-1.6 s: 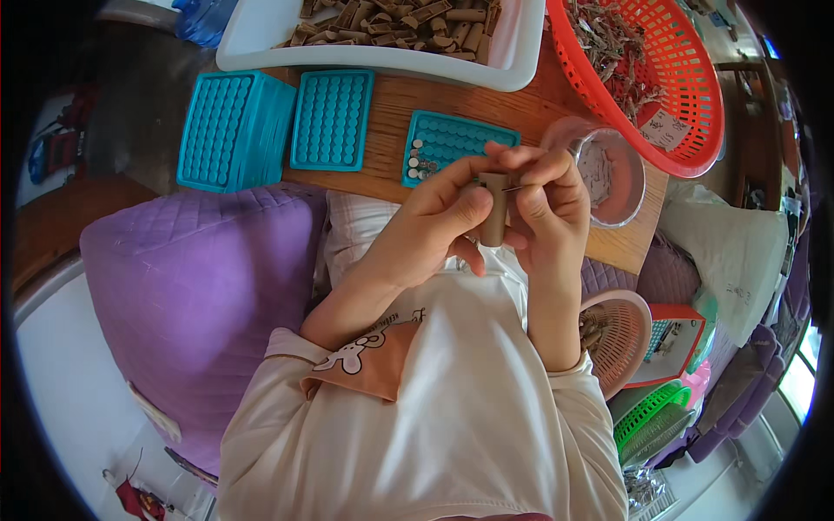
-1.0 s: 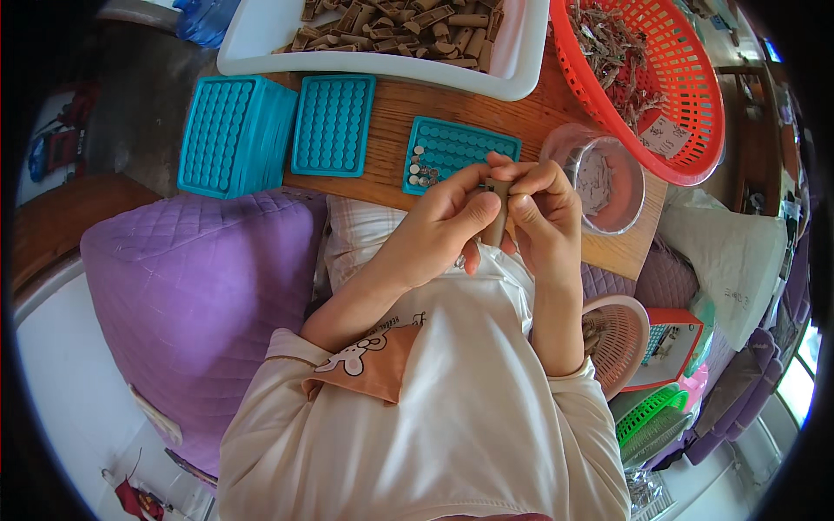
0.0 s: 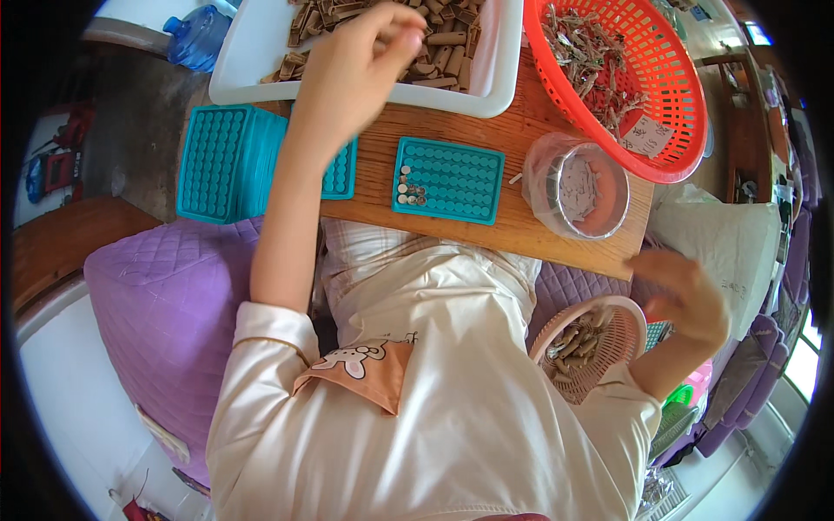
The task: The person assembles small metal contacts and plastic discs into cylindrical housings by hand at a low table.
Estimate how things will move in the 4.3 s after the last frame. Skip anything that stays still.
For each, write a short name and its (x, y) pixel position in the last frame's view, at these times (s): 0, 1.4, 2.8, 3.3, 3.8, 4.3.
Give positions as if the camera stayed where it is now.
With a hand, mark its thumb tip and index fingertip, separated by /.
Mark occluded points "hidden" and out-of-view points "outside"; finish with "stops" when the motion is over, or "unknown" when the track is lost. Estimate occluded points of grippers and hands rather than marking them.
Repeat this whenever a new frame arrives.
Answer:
brown plastic housing half: hidden (483, 132) (440, 182) (444, 178) (386, 176) (377, 176)
LED wire bundle with switch contacts: hidden (560, 173) (446, 188) (440, 175) (376, 172) (383, 179)
left hand: (417, 44)/(424, 31) (485, 144)/(516, 136) (437, 189)/(449, 158) (433, 183)/(442, 145) (353, 179)/(368, 136) (381, 184)/(374, 150)
right hand: (647, 297)/(637, 266) (553, 174)/(563, 147) (466, 209)/(464, 192) (478, 205)/(485, 174) (446, 193)/(430, 152) (394, 177)/(396, 143)

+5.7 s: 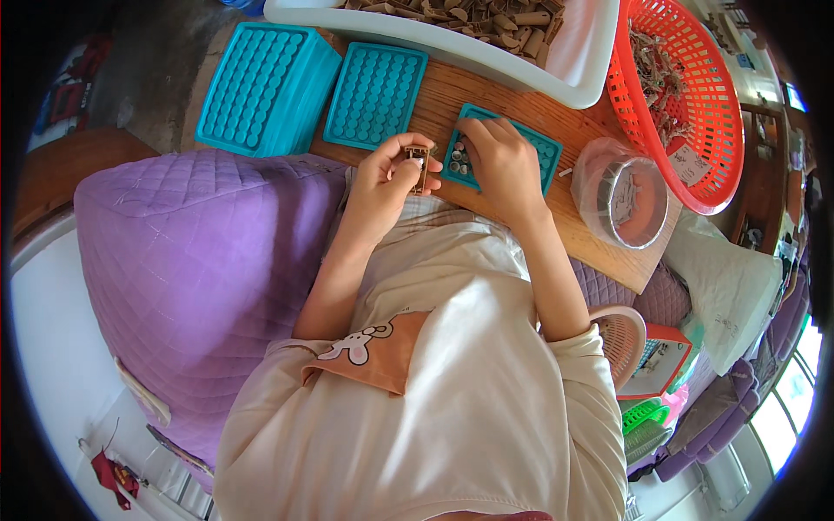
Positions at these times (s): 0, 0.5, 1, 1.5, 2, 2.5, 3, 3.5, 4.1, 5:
brown plastic housing half: (416, 168) (436, 176) (413, 168) (435, 173) (454, 161) (487, 202) (437, 155) (439, 161) (496, 103) (531, 159)
brown plastic housing cover half: hidden hidden hidden hidden hidden hidden hidden hidden (614, 90) (532, 141)
LED wire bundle with switch contacts: (416, 155) (436, 163) (413, 153) (435, 159) (455, 158) (485, 201) (437, 153) (439, 158) (506, 72) (516, 103)
silver button cell: hidden (441, 168) (416, 158) hidden hidden hidden hidden hidden (500, 96) hidden
silver button cell: hidden hidden hidden (442, 166) hidden hidden hidden hidden (503, 105) hidden
left hand: (416, 161)/(430, 144) (438, 171)/(450, 152) (412, 156)/(429, 144) (435, 166)/(448, 151) (454, 171)/(462, 148) (482, 216)/(501, 189) (447, 162)/(454, 143) (455, 173)/(462, 153) (488, 100)/(496, 64) (555, 177)/(539, 122)
right hand: (472, 142)/(467, 125) (457, 170)/(457, 160) (473, 145)/(470, 130) (452, 173)/(460, 158) (473, 167)/(482, 161) (509, 164)/(484, 117) outside outside (625, 128)/(592, 81) (504, 172)/(516, 148)

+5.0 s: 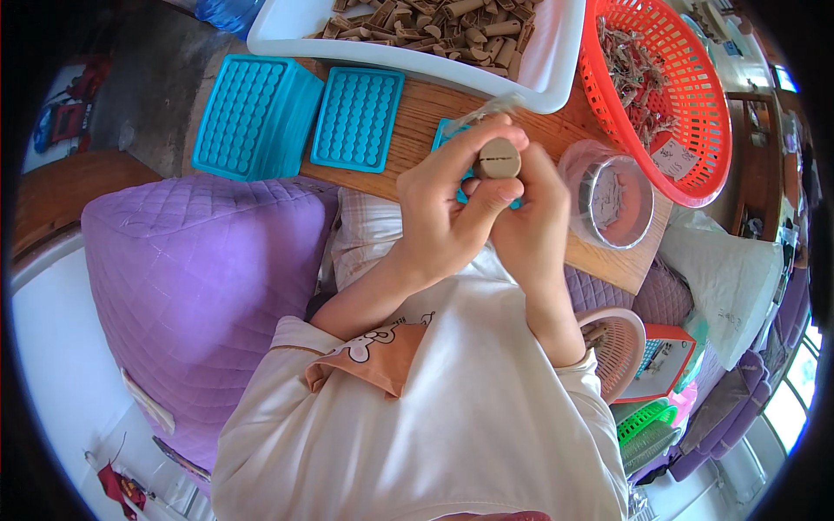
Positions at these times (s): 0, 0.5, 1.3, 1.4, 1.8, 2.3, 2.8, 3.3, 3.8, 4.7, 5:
brown plastic housing half: (499, 168) (484, 139) (472, 148) (482, 153) (489, 159) (492, 168) (510, 194) (522, 223) (530, 223) (524, 214) (519, 209)
brown plastic housing cover half: (499, 150) (485, 130) (476, 143) (485, 149) (492, 157) (495, 166) (514, 195) (526, 225) (535, 225) (527, 215) (523, 209)
LED wire bundle with switch contacts: (477, 115) hidden hidden hidden (489, 221) (488, 230) (490, 246) hidden hidden hidden hidden
small white plastic tab: hidden hidden hidden hidden hidden (630, 192) (602, 200) (548, 216) (557, 220) (548, 213) (542, 203)
left hand: (518, 184)/(503, 131) (504, 156)/(505, 129) (462, 135)/(490, 123) (468, 140)/(492, 123) (464, 139)/(505, 137) (467, 145)/(505, 149) (492, 167)/(525, 166) (523, 202)/(544, 198) (534, 216)/(551, 191) (530, 214)/(542, 180) (530, 204)/(535, 173)
right hand: (477, 183)/(487, 158) (512, 205)/(513, 169) (614, 191)/(614, 181) (624, 195)/(623, 186) (639, 199)/(635, 191) (641, 193)/(640, 191) (624, 200)/(621, 188) (557, 221)/(580, 207) (561, 216)/(574, 210) (553, 203)/(561, 203) (547, 199)/(552, 197)

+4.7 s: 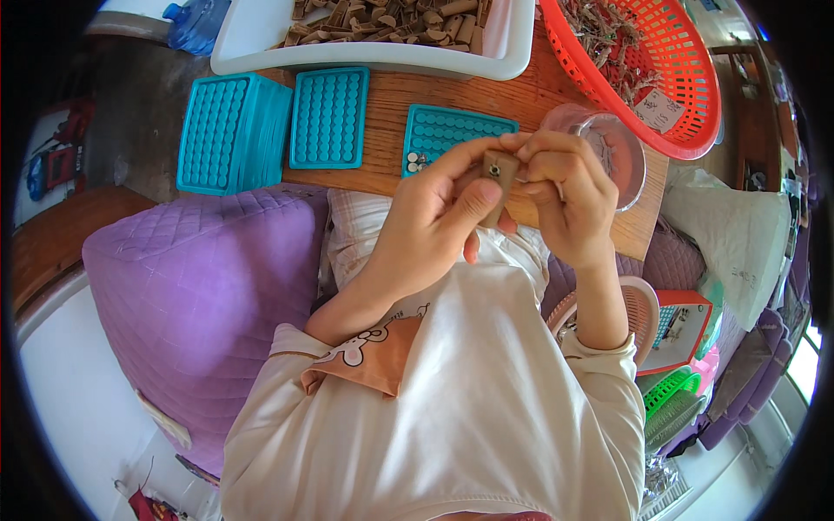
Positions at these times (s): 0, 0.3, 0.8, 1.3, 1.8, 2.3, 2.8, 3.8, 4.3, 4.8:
brown plastic housing half: (495, 185) (489, 181) (479, 173) (516, 184) (507, 225) hidden hidden hidden hidden hidden
brown plastic housing cover half: (499, 186) (493, 181) (482, 173) (512, 182) (505, 225) hidden hidden hidden hidden hidden
brown plastic housing half: hidden hidden hidden hidden hidden hidden hidden (481, 41) (503, 156) (473, 168)
LED wire bundle with switch contacts: hidden hidden hidden hidden hidden hidden hidden hidden (574, 172) (523, 166)
small white plastic tab: (521, 181) (514, 172) (500, 165) (517, 162) hidden hidden hidden hidden hidden hidden
left hand: (500, 184)/(511, 148) (495, 173)/(502, 142) (486, 170)/(493, 141) (523, 203)/(502, 155) (522, 233)/(474, 218) (510, 84)/(482, 51) outside (489, 35)/(515, 17) (557, 177)/(545, 139) (530, 178)/(518, 149)
right hand: (527, 171)/(532, 168) (520, 167)/(522, 163) (506, 159)/(508, 149) (499, 204)/(524, 161) (520, 227)/(514, 191) (624, 304)/(618, 273) (659, 175)/(652, 139) outside (555, 176)/(569, 138) (541, 180)/(549, 150)

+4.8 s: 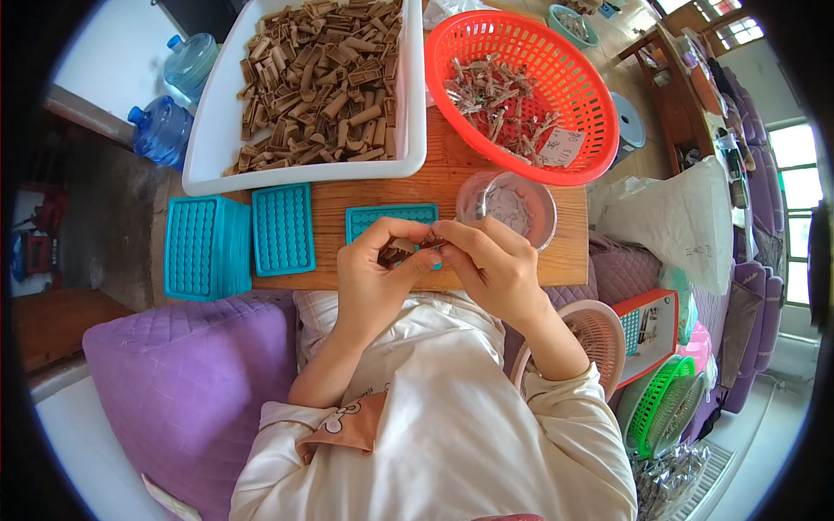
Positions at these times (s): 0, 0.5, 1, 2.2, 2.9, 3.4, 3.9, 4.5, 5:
brown plastic housing half: (395, 255) (396, 260) (393, 238) (391, 237) (380, 235) (373, 246) (327, 246) (325, 269) (324, 282)
LED wire bundle with switch contacts: (431, 244) (432, 249) (437, 241) (396, 244) (375, 232) (367, 241) (342, 239) (343, 261) (342, 268)
left hand: (440, 252)/(426, 231) (440, 265)/(416, 244) (423, 249)/(417, 228) (402, 255)/(387, 209) (373, 237)/(361, 203) (360, 246)/(357, 216) (327, 247)/(321, 218) (322, 266)/(322, 241) (322, 276)/(328, 255)
right hand: (449, 250)/(446, 227) (448, 263)/(439, 242) (445, 255)/(450, 231) (418, 268)/(417, 254) (420, 254)/(411, 206) (405, 260)/(393, 204) (387, 234)/(381, 207) (373, 255)/(368, 243) (366, 255)/(360, 244)

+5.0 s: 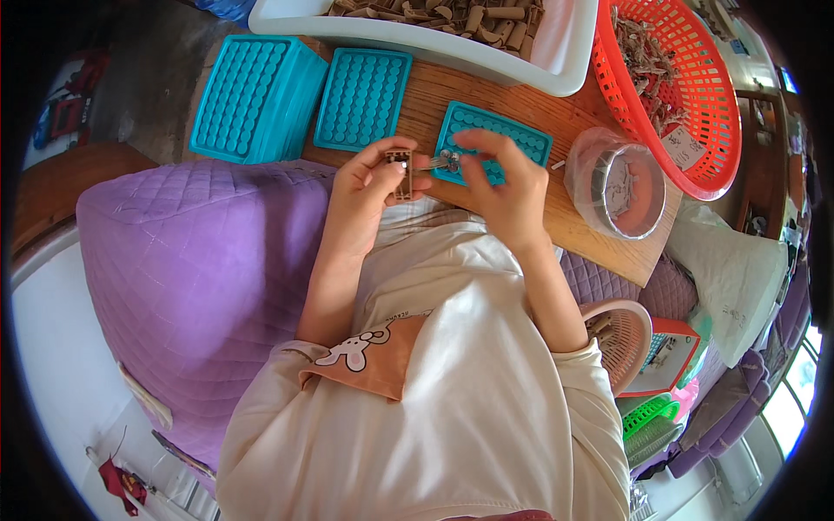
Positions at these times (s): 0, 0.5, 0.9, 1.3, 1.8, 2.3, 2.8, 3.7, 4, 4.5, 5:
brown plastic housing half: (399, 175) (400, 185) (421, 184) (400, 178) (422, 183) (447, 193) (461, 209) (408, 169) (419, 172) (410, 173) (421, 155)
LED wire bundle with switch contacts: (427, 165) (427, 181) (422, 169) (430, 169) (439, 181) (447, 183) (461, 207) (432, 169) (438, 173) (432, 173) (446, 136)
silver button cell: hidden (449, 159) (429, 172) (404, 170) hidden hidden hidden hidden hidden hidden (419, 144)
silver button cell: hidden hidden hidden hidden (454, 173) (457, 192) hidden hidden hidden hidden (421, 151)
left hand: (401, 166)/(415, 145) (398, 174)/(412, 156) (427, 177)/(438, 156) (402, 168)/(419, 153) (426, 181)/(437, 160) (452, 194)/(462, 169) (462, 229)/(470, 200) (416, 171)/(424, 162) (429, 178)/(437, 165) (430, 176)/(435, 153) (403, 142)/(419, 115)
right hand: (463, 161)/(464, 146) (455, 167)/(461, 158) (446, 185)/(447, 175) (463, 172)/(459, 157) (460, 176)/(475, 162) (459, 195)/(476, 191) (478, 206)/(478, 169) outside outside outside (600, 37)/(594, 10)

